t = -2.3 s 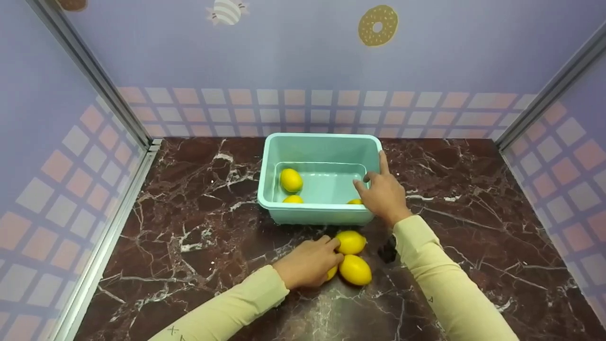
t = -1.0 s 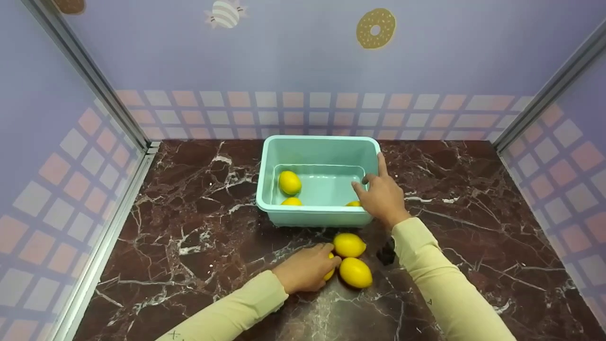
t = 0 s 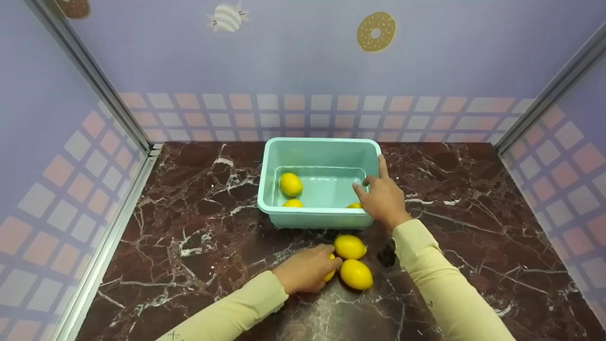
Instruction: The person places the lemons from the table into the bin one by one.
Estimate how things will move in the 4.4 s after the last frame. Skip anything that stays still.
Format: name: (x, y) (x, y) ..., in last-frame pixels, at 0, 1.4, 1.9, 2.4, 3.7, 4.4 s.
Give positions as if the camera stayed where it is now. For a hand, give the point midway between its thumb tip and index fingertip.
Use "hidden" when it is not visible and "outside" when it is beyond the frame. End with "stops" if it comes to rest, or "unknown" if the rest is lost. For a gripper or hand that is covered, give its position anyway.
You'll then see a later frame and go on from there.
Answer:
yellow lemon: (326, 269) (328, 248) (330, 244) (332, 238) (331, 224) (331, 218)
left hand: (327, 268) (330, 249) (331, 246) (331, 239) (329, 227) (331, 218)

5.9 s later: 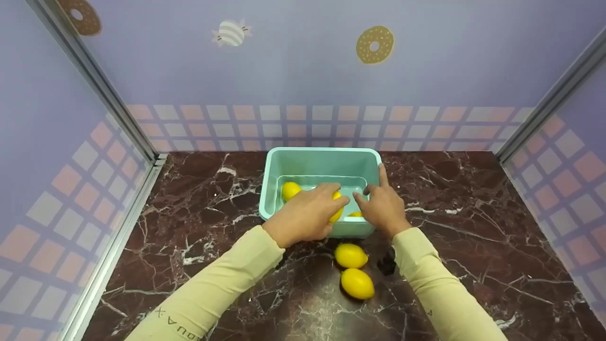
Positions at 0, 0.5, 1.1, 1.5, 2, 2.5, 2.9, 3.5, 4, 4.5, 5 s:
yellow lemon: (332, 207) (333, 201) (331, 195) (332, 192) (335, 187) (335, 183) (333, 180) (333, 178) (333, 178) (334, 180) (321, 204)
left hand: (332, 211) (335, 204) (333, 197) (335, 192) (336, 189) (337, 185) (337, 182) stops

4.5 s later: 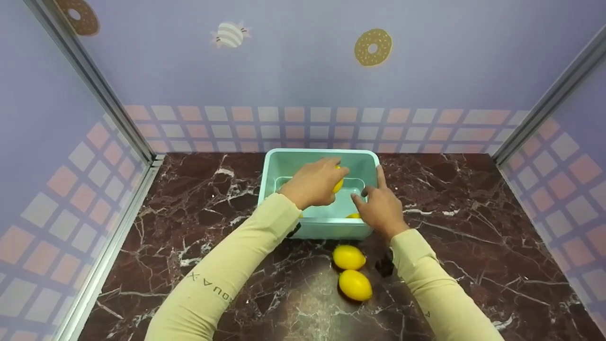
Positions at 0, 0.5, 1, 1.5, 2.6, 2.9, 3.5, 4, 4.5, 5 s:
yellow lemon: (334, 181) (320, 201) stops
left hand: (335, 181) (334, 181) (331, 184) (332, 192) (334, 204) (335, 209) (340, 220) (344, 229) (346, 236) (347, 245)

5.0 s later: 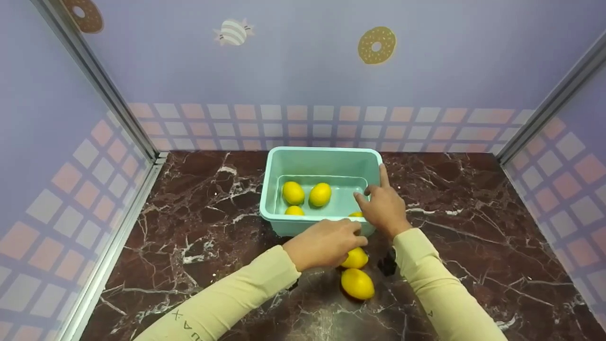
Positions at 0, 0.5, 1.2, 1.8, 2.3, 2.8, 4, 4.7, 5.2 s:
yellow lemon: (357, 283) (357, 283) (357, 283) (357, 283) (357, 283) (357, 283) (355, 285) (326, 324) (342, 319)
left hand: (349, 243) (354, 249) (354, 252) (352, 255) (355, 255) (356, 255) (359, 258) (354, 258) (352, 256)

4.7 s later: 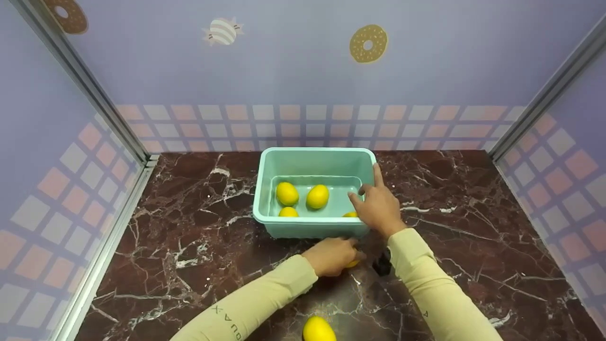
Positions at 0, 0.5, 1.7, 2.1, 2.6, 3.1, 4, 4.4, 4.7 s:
yellow lemon: (347, 256) (347, 255) (347, 254) (346, 255) (347, 255) (348, 253) (347, 245) (346, 239) (348, 234)
yellow lemon: (319, 332) (332, 333) stops
left hand: (349, 258) (347, 257) (345, 255) (344, 256) (347, 257) (349, 253) (348, 246) (346, 240) (349, 234)

